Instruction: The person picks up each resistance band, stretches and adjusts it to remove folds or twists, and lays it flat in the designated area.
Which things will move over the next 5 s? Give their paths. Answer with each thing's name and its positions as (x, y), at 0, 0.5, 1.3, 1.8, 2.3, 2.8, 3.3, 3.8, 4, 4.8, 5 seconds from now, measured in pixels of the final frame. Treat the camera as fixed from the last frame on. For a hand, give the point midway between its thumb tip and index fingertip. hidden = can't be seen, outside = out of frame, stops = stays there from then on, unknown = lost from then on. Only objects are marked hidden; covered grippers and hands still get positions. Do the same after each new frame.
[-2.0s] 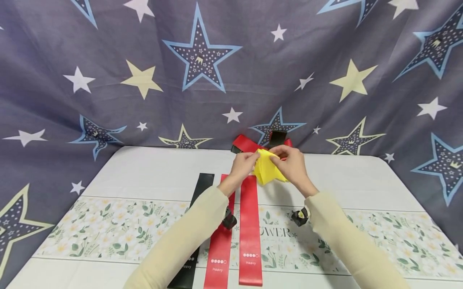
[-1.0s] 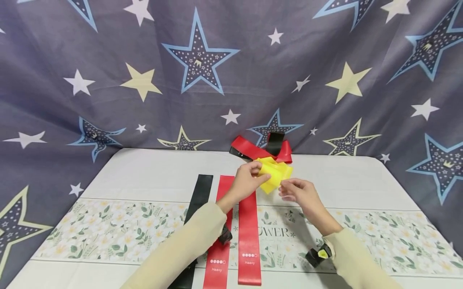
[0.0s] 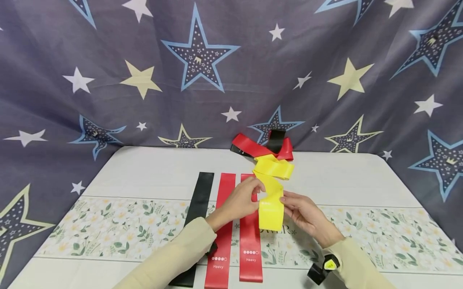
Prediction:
yellow resistance band: (271, 198) (271, 202) (274, 213) (270, 206) (273, 211) (275, 225) stops
left hand: (259, 198) (258, 200) (261, 179) (260, 165) (262, 162) (258, 173) (259, 176) (257, 166) (254, 164) (256, 165) (261, 158)
right hand: (275, 193) (268, 198) (271, 210) (269, 231) (274, 252) (279, 266) (283, 271) (291, 259) (294, 251) (280, 215) (278, 202)

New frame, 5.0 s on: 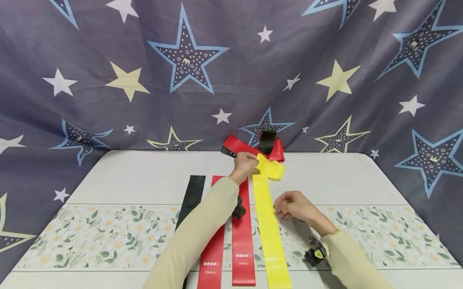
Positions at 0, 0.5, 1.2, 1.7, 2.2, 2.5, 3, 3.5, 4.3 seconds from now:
yellow resistance band: (270, 168) (270, 165) (273, 162) (271, 163) (273, 157) (273, 152) (275, 140) (277, 142) (284, 150)
left hand: (253, 160) (262, 156) (267, 156) (264, 151) (269, 152) (269, 149) (269, 142) (272, 148) (273, 164)
right hand: (270, 204) (269, 168) (267, 164) (271, 154) (274, 145) (274, 141) (276, 123) (280, 111) (289, 111)

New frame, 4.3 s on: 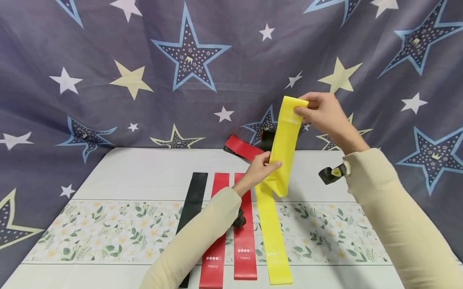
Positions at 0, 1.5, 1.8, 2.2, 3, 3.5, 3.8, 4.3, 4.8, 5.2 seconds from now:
yellow resistance band: (285, 146) (285, 134) (290, 142) (294, 145) (290, 141) (300, 145) (301, 149) (302, 167) (299, 194) (298, 205)
left hand: (275, 161) (275, 158) (275, 172) (273, 176) (277, 157) (274, 176) (263, 177) (252, 174) (251, 167) (258, 156)
right hand: (290, 108) (288, 99) (295, 102) (303, 109) (293, 106) (317, 105) (329, 115) (339, 152) (336, 191) (328, 223)

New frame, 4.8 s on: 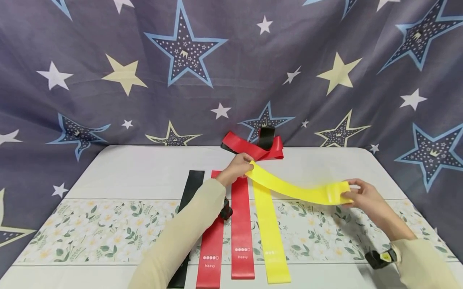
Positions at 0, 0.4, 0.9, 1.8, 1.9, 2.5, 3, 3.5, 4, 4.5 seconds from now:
yellow resistance band: (297, 192) (296, 202) (294, 217) (292, 220) stops
left hand: (248, 164) (255, 154) (269, 159) (276, 164) (275, 163) (264, 159) (248, 160) (244, 161) stops
right hand: (334, 188) (326, 220) (310, 260) (308, 269) (310, 268) (309, 234) (291, 198) (281, 164) (273, 135) (269, 133)

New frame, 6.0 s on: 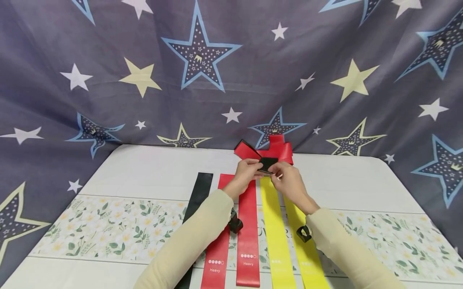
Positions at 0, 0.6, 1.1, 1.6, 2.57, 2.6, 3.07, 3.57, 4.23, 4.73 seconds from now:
black resistance band: (267, 164) (268, 163) (270, 150) (277, 158) (275, 174) (275, 175) (276, 175) (281, 184) (298, 210) (312, 222)
left hand: (257, 162) (258, 158) (259, 154) (264, 168) (243, 197) (242, 198) (228, 187) (230, 170) (261, 160) (286, 165)
right hand: (267, 172) (270, 156) (272, 137) (279, 135) (295, 142) (296, 143) (304, 153) (316, 180) (321, 239) (329, 260)

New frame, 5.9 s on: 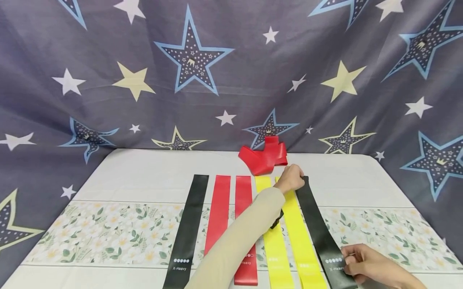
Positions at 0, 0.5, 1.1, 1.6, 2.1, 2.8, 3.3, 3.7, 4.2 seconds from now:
left hand: (297, 177) (295, 177) (295, 178) (294, 176) (267, 155) (241, 148) (246, 149) (258, 143) (265, 163)

